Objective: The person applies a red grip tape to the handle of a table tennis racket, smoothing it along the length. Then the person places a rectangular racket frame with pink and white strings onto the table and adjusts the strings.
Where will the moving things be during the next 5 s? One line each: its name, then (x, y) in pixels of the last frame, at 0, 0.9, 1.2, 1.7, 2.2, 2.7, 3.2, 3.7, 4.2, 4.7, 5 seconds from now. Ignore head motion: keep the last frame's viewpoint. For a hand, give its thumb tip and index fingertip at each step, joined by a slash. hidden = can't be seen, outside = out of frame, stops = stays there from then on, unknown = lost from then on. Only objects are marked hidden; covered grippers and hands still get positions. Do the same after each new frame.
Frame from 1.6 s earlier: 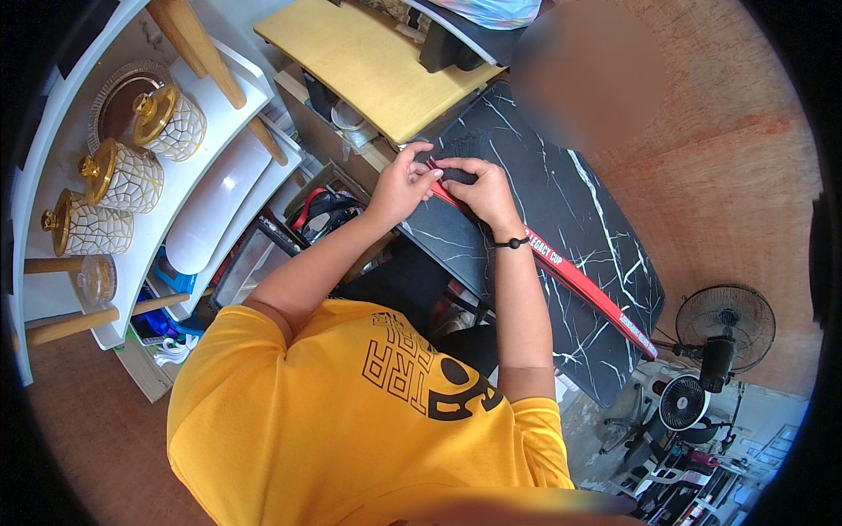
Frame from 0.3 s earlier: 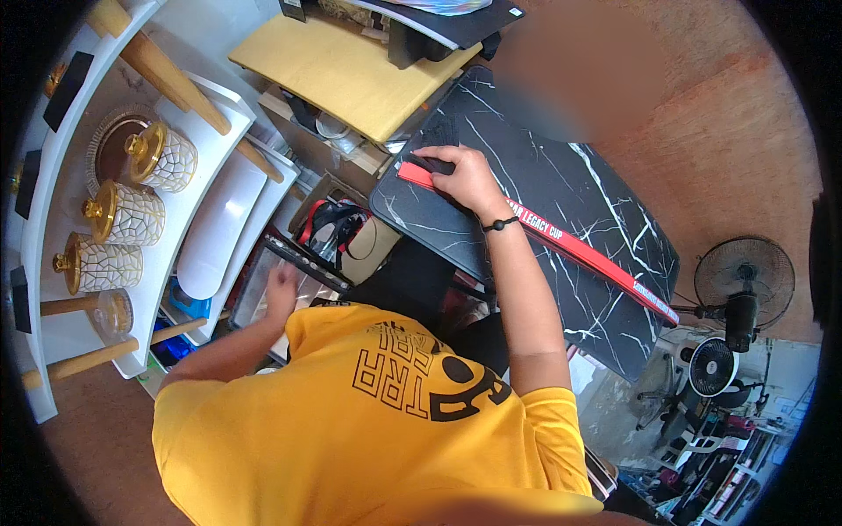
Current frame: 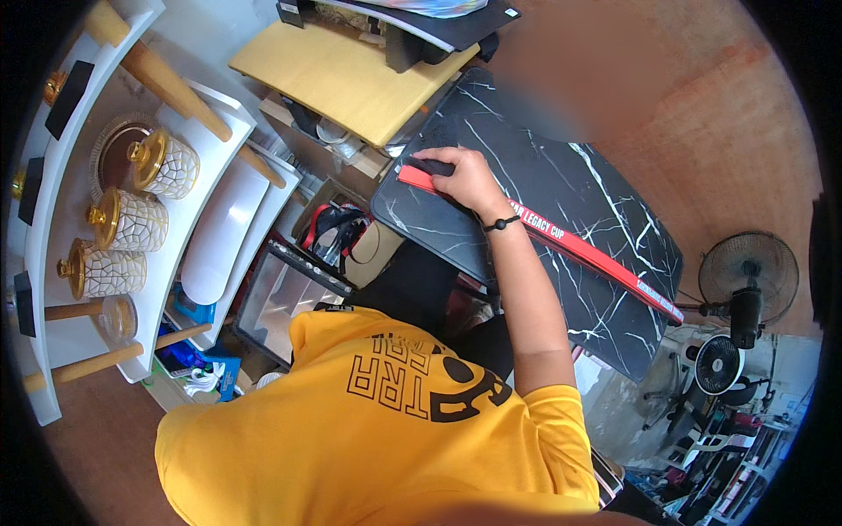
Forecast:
left hand: (289, 363)/(288, 368) (288, 356)/(288, 361) (282, 362)/(284, 367) (275, 364)/(278, 370) (275, 366)/(279, 372) (273, 371)/(278, 378) (267, 382)/(273, 390) (261, 385)/(269, 393) (259, 384)/(267, 393) (261, 375)/(269, 386) (270, 353)/(278, 365)

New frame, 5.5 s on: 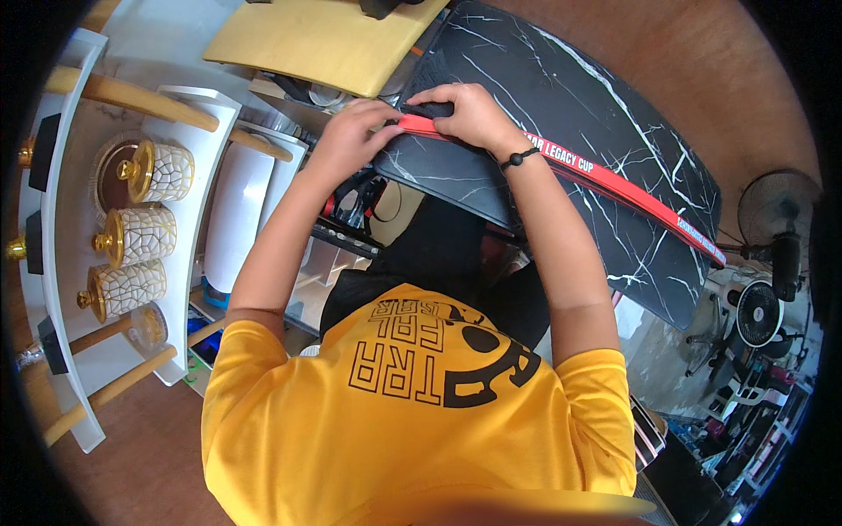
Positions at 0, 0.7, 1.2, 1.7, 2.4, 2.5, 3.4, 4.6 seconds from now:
left hand: (398, 130)/(398, 115) (409, 129)/(414, 117) (412, 120)/(413, 112) (406, 118)/(413, 112) (404, 117)/(413, 113) (404, 115)/(413, 112) (398, 118)/(395, 106) (416, 129)/(399, 103)

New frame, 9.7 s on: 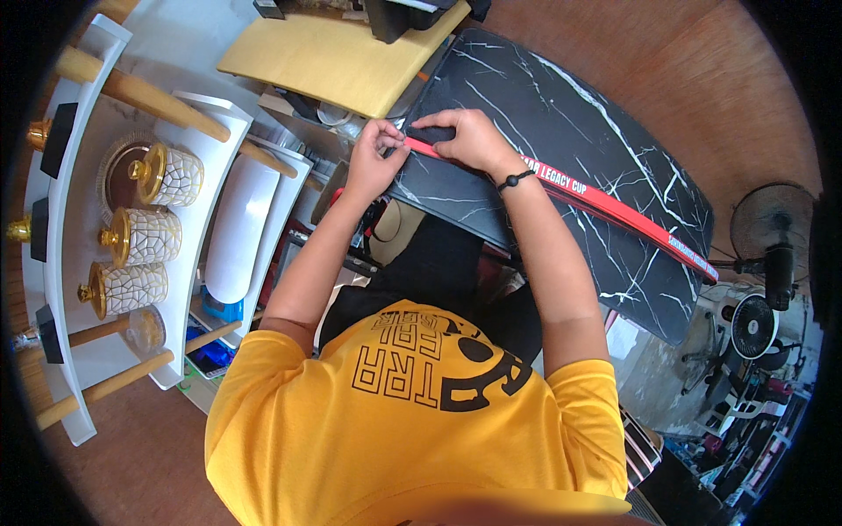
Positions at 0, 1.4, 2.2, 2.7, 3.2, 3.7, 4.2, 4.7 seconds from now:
left hand: (407, 144)/(396, 133) (427, 138)/(413, 107) (414, 153)/(429, 134) (415, 140)/(431, 128) (416, 149)/(430, 124) (417, 151)/(431, 128) (415, 143)/(429, 126) (418, 136)/(429, 121)
right hand: (438, 151)/(419, 126) (538, 201)/(531, 155) (544, 187)/(540, 170) (541, 184)/(534, 167) (544, 185)/(537, 167) (545, 184)/(538, 166) (528, 192)/(532, 157) (488, 170)/(492, 146)

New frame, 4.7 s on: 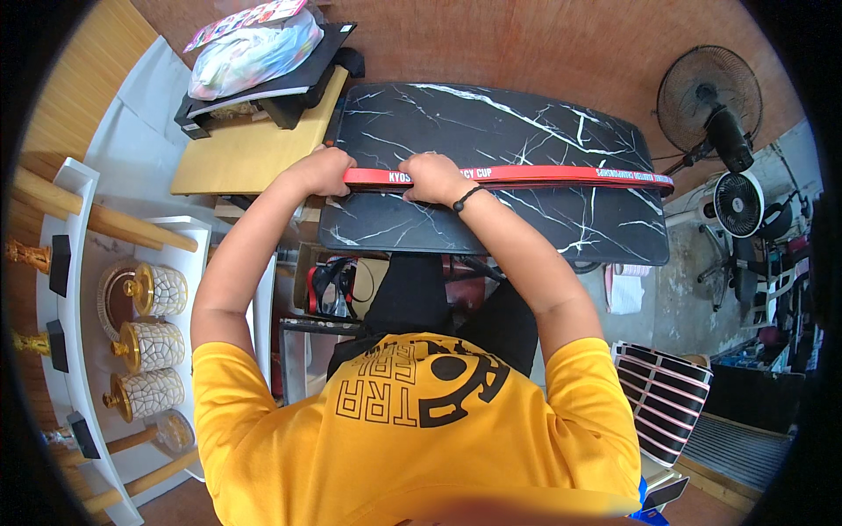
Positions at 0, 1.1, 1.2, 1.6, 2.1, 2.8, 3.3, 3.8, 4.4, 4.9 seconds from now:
bundle of red and black printed lanyard straps: (507, 175) (506, 178) (504, 178) (507, 173) (504, 171) (503, 170) (503, 161) (503, 146) (502, 145) (502, 129)
left hand: (342, 194)/(346, 179) (336, 183)/(341, 173) (335, 183)/(340, 173) (340, 180)/(342, 169) (342, 190)/(343, 175) (342, 185)/(344, 172) (343, 174)/(348, 156) (345, 153)/(351, 131) (343, 151)/(352, 130) (347, 137)/(356, 116)
right hand: (410, 197)/(405, 176) (454, 208)/(443, 175) (464, 207)/(453, 175) (561, 191)/(548, 173) (573, 193)/(559, 167) (573, 185)/(562, 171) (572, 181)/(562, 164) (570, 170)/(560, 153) (613, 173)/(605, 161) (608, 154)/(601, 146)

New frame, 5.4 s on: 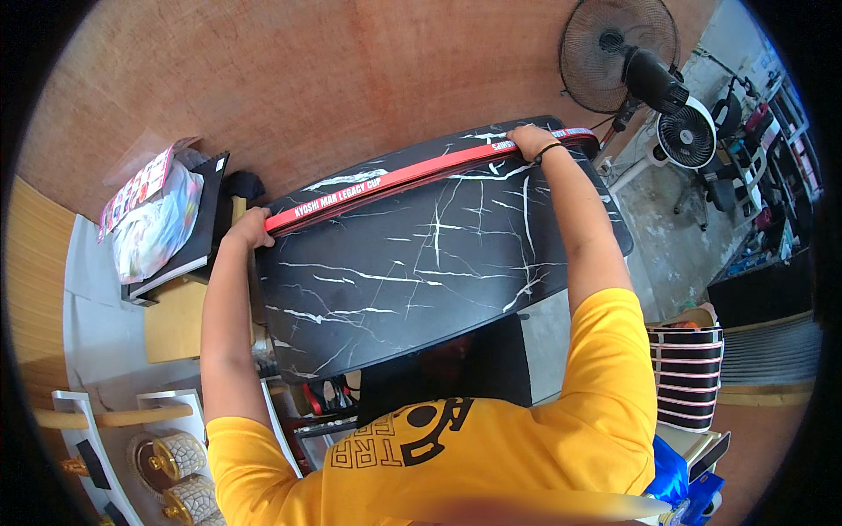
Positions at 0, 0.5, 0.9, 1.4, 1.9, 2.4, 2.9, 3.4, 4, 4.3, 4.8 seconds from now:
long sheet with black strips and pink-white lines: (684, 375) (684, 375) (684, 375) (684, 375) (683, 373) (680, 372) (669, 384) (676, 400) (611, 286) (505, 251) (475, 258)
left hand: (270, 246)/(269, 224) (265, 252)/(269, 222) (269, 240)/(278, 186) (354, 279)/(369, 232) (389, 343)/(407, 300) (388, 359)/(404, 320) (450, 379)/(463, 331) (537, 322)/(546, 320) (360, 265)/(372, 262) (314, 294)/(318, 291) (320, 279)/(308, 268)
right hand: (522, 146)/(511, 141) (524, 146)/(509, 137) (533, 162)/(526, 127) (672, 340)/(683, 328) (652, 335)/(654, 334) (645, 345)/(648, 342) (648, 362)/(648, 349) (663, 357)/(661, 338) (630, 245)/(636, 232) (540, 192)/(538, 175) (365, 276)/(359, 255)

